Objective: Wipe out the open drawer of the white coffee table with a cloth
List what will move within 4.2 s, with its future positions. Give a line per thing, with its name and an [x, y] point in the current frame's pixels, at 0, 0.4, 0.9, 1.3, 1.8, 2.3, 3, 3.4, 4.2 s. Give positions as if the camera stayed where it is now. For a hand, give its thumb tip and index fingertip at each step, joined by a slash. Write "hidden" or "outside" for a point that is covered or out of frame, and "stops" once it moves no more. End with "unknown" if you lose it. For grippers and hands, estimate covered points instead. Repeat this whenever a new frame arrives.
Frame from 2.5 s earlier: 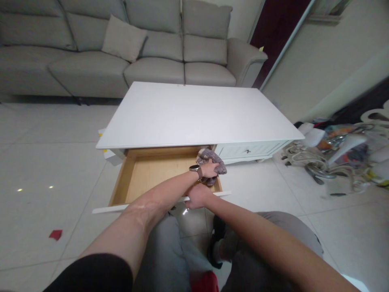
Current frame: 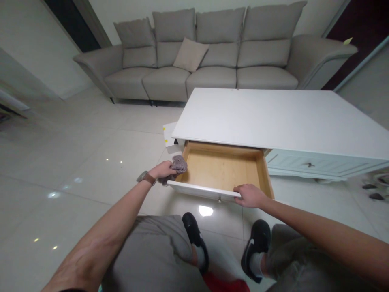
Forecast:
gray-purple patterned cloth: [176, 167] [185, 151] [188, 146] [183, 151] [182, 163] [179, 158] [182, 173] [187, 173] [183, 170]
left hand: [177, 172]/[174, 175] [187, 157]/[188, 153] [191, 148]/[189, 147] [189, 154]/[187, 152] [188, 169]/[184, 168] [177, 160]/[183, 155] [188, 179]/[184, 178] [192, 179]/[193, 179] [189, 179]/[189, 176]
right hand: [237, 198]/[238, 196] [237, 199]/[238, 197] [236, 200]/[237, 197] [236, 199]/[233, 195] [239, 200]/[236, 194] [229, 199]/[225, 195] stops

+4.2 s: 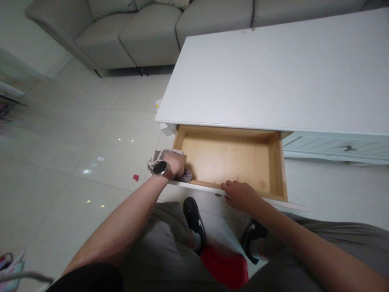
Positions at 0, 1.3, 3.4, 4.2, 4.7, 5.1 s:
gray-purple patterned cloth: [173, 164] [204, 177] hidden [174, 125] [152, 132] [136, 137]
left hand: [180, 175]/[181, 169] [206, 181]/[208, 179] unknown

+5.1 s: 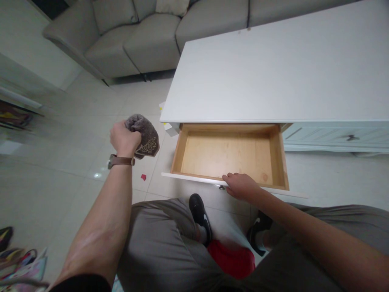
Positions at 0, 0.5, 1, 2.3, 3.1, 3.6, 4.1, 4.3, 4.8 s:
gray-purple patterned cloth: [143, 135] [179, 166] [189, 167] [205, 167] [235, 175] [234, 174] [233, 172] [233, 172] [199, 167]
left hand: [147, 136]/[150, 135] [175, 169]/[179, 167] [189, 173]/[189, 170] [202, 168]/[205, 165] [234, 180]/[233, 178] unknown
right hand: [229, 186]/[226, 182] [229, 185]/[226, 182] [228, 185]/[225, 182] [241, 192]/[244, 183] [271, 159]/[276, 157] [275, 160]/[279, 158] [273, 162]/[277, 159] [269, 162]/[272, 158] [260, 164]/[263, 159]

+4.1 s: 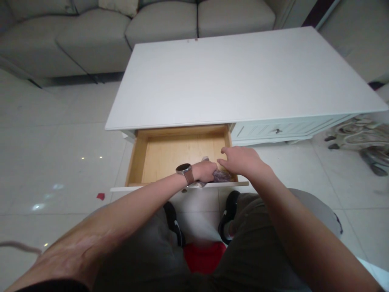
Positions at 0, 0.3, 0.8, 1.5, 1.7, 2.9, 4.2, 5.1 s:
gray-purple patterned cloth: [191, 174] [191, 174] [158, 175] [139, 158] [154, 153] [145, 147] [143, 151] [137, 145]
right hand: [219, 159]/[224, 156] [215, 160]/[220, 155] [209, 163]/[214, 158] [189, 193]/[190, 185] [189, 189]/[185, 183] [187, 189]/[184, 186] stops

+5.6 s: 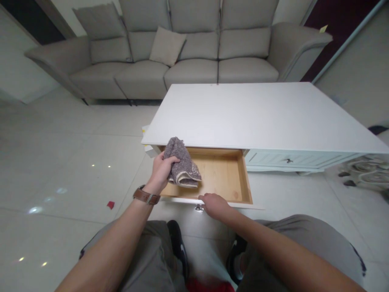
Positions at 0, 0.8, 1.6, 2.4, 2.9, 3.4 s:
gray-purple patterned cloth: [181, 163] [163, 155] [181, 165] [220, 168] [173, 169] [184, 171]
left hand: [179, 159]/[176, 153] [165, 162]/[165, 154] [185, 182]/[186, 163] [220, 185]/[224, 167] [176, 182]/[177, 171] [183, 181]/[189, 173]

